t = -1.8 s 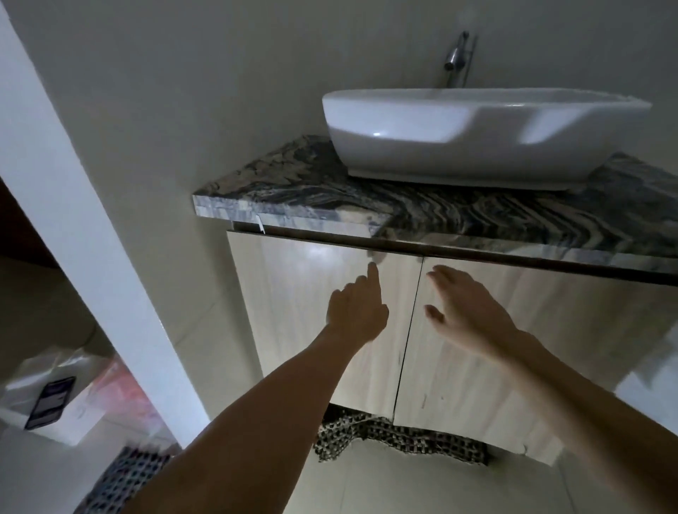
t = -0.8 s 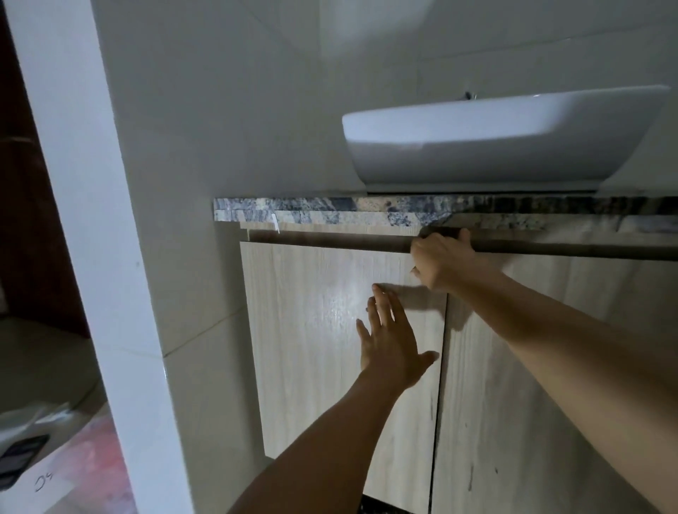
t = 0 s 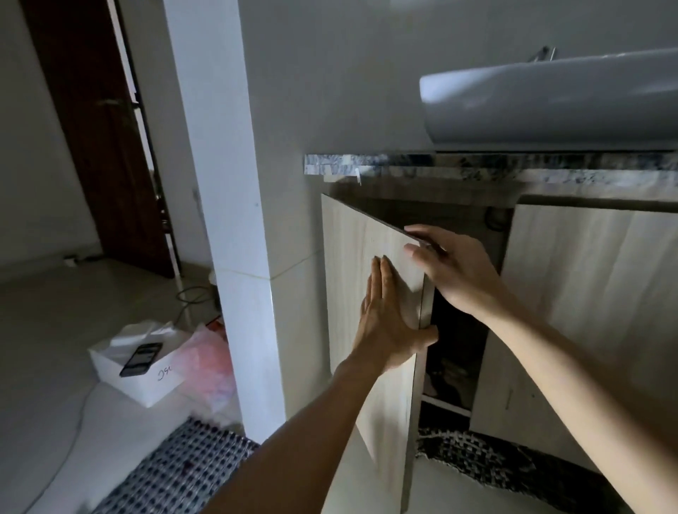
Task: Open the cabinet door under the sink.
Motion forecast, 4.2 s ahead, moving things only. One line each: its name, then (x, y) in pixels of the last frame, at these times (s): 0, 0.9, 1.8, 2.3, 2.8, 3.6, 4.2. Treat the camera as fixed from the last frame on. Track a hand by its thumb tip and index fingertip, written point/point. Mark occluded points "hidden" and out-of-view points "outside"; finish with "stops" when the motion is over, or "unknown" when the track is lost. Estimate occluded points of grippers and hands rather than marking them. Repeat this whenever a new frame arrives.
light wood cabinet door: (371, 339) (267, 343) (294, 305) stops
light wood cabinet door: (583, 329) (583, 329) (583, 329) (606, 337) (610, 371) outside outside
left hand: (442, 323)/(386, 253) (217, 293)/(206, 286) (471, 285)/(448, 260) (537, 284)/(510, 252) (563, 326)/(539, 296) outside outside
right hand: (401, 244)/(399, 228) (173, 255)/(203, 230) (539, 255)/(554, 214) (551, 276)/(575, 218) (556, 257)/(583, 231) outside outside

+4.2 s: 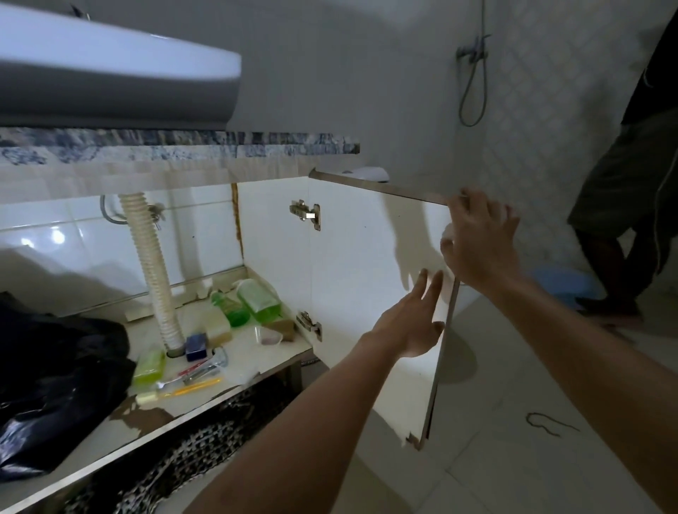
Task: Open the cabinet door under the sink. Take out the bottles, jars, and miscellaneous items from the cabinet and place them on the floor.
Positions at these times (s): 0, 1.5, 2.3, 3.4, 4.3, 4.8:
light wood cabinet door: (381, 286) (367, 287) stops
large pump bottle of green soap: (258, 300) (258, 296) (253, 285) (242, 418) (315, 439) (320, 446)
left hand: (441, 322)/(440, 268) (255, 313)/(256, 308) (249, 293)/(254, 288) (243, 394)/(239, 382) (314, 447)/(300, 418) (320, 450)/(302, 421)
right hand: (452, 240)/(451, 205) (255, 295)/(264, 300) (246, 281)/(261, 293) (229, 387)/(233, 385) (314, 449)/(304, 413) (328, 452)/(319, 410)

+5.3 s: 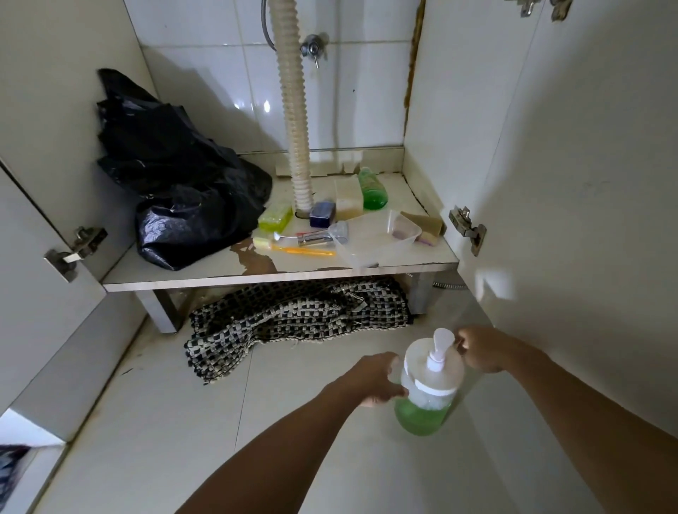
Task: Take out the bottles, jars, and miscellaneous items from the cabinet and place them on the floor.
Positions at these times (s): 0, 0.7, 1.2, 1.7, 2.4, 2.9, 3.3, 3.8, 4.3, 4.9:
large pump bottle of green soap: (428, 390) (436, 371) stops
green dish soap bottle with white cap: (372, 190) (372, 190) (372, 190) (372, 190) (388, 182) (385, 154) (366, 173) (352, 268) (350, 357) (366, 394)
square pale yellow pump bottle: (349, 197) (349, 197) (349, 197) (342, 180) (352, 190) (333, 165) (301, 196) (287, 290) (295, 402) (300, 397)
left hand: (409, 388)/(399, 356) (316, 246)/(314, 242) (336, 196)/(333, 198) (362, 192)/(346, 183) (362, 181)/(333, 175) (332, 154)/(331, 161) (292, 191)/(296, 188) (287, 277)/(284, 268) (304, 395)/(276, 384) (313, 403)/(284, 381)
right hand: (461, 352)/(452, 342) (378, 228)/(379, 218) (386, 178)/(387, 177) (368, 187)/(379, 191) (379, 164)/(391, 176) (381, 144)/(378, 153) (362, 168)/(360, 181) (341, 287)/(328, 278) (340, 393)/(344, 360) (364, 427)/(360, 403)

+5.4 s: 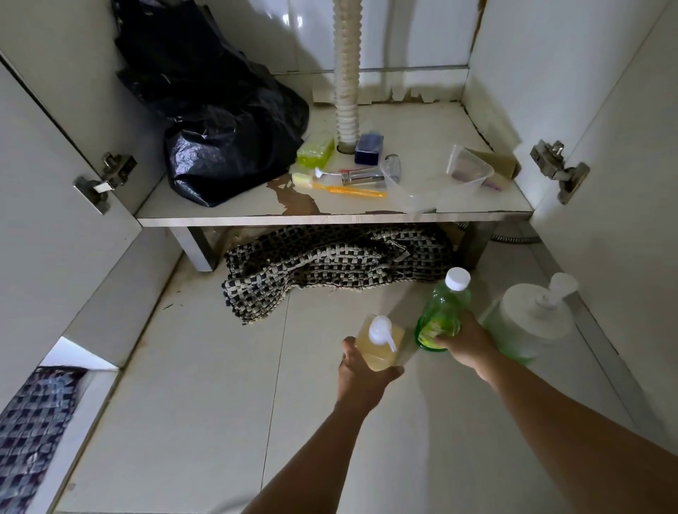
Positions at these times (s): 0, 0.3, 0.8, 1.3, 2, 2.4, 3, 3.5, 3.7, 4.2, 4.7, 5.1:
small lime-yellow bottle: (315, 150) (315, 150) (315, 150) (331, 141) (322, 136) (332, 134) (376, 289) (412, 429) (398, 432) (402, 410) (399, 415) (399, 415)
small dark blue bottle: (369, 148) (369, 148) (369, 148) (367, 150) (380, 135) (420, 127) (436, 277) (446, 380) (444, 400) (453, 391) stops
left hand: (403, 368)/(364, 345) (372, 384)/(343, 350) (291, 231)/(286, 226) (326, 155)/(312, 131) (320, 137)/(296, 126) (333, 132)/(332, 137) (373, 320)/(383, 288) (416, 458)/(398, 415) (403, 458)/(388, 409) (415, 438)/(386, 396) (356, 400)/(341, 403) (416, 201)/(418, 176)
right hand: (429, 341)/(447, 315) (440, 375)/(454, 378) (361, 252)/(366, 262) (354, 140)/(373, 139) (374, 119)/(390, 135) (427, 119)/(418, 127) (422, 316)/(411, 281) (427, 409)/(433, 402) (428, 432)/(437, 403) (446, 422)/(458, 388) (471, 327)/(463, 320) (506, 175)/(510, 175)

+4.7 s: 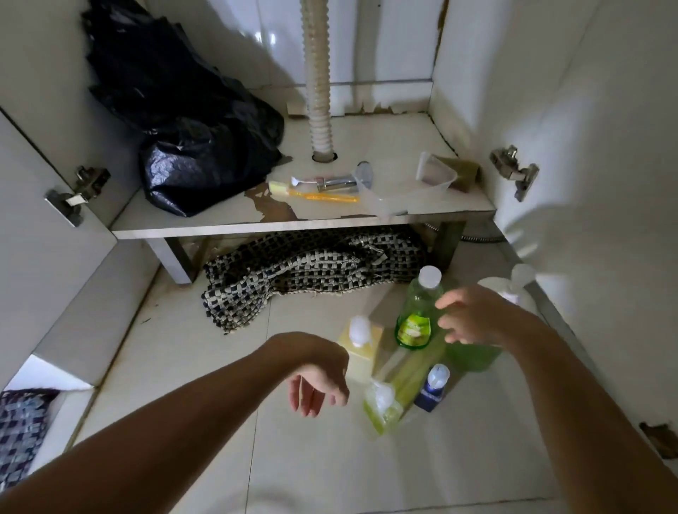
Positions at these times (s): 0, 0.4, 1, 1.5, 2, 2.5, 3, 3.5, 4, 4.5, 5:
clear plastic container: (407, 185) (407, 185) (408, 183) (364, 232) (422, 415) (456, 470) (469, 489) (492, 485) stops
pink scrub brush with brown bristles: (449, 172) (449, 172) (442, 165) (439, 166) (512, 347) (488, 426) (476, 405) (495, 416) stops
orange toothbrush and toothpaste tube: (315, 192) (315, 192) (315, 192) (315, 192) (315, 192) (315, 192) (315, 192) (315, 192) (315, 192) (328, 189) (322, 188)
left hand: (338, 396)/(323, 401) (387, 204)/(388, 181) (389, 185)/(388, 187) (324, 231)/(322, 230) (452, 407)/(449, 404) (427, 482)/(414, 479) (409, 498)/(415, 483) (363, 297)/(363, 297) (297, 191)/(305, 161) (296, 188)/(302, 188) (301, 185)/(304, 188)
right hand: (443, 319)/(436, 314) (467, 177)/(472, 178) (454, 177)/(459, 178) (454, 177)/(454, 185) (521, 329)/(532, 330) (505, 442)/(518, 440) (493, 421)/(491, 413) (423, 292)/(430, 299) (358, 179)/(345, 174) (365, 179)/(358, 178) (365, 197)/(367, 182)

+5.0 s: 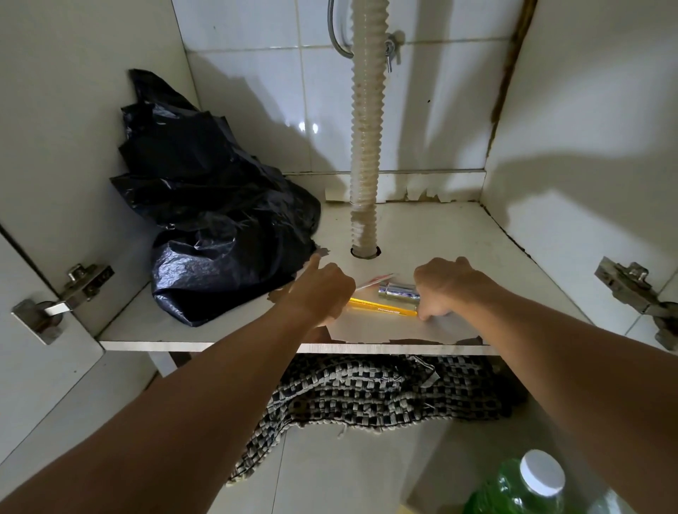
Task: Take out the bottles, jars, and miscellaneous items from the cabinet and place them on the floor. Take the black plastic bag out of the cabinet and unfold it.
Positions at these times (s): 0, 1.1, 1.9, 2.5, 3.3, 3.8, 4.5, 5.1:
orange toothbrush and toothpaste tube: (366, 298) outside outside outside hidden hidden hidden hidden
chrome sprayer head: (400, 291) outside outside outside hidden hidden hidden hidden
black plastic bag: (217, 207) (217, 207) (217, 207) (217, 207) (217, 207) (201, 207) (187, 275) (201, 373)
left hand: (337, 289)/(340, 292) outside outside outside (143, 361)/(132, 334) (179, 288)/(161, 254) (114, 345)/(101, 359) (87, 432)/(85, 425)
right hand: (421, 312)/(421, 290) outside outside outside (315, 368)/(323, 368) (223, 256)/(212, 212) (167, 354)/(137, 352) (301, 265)/(287, 255)

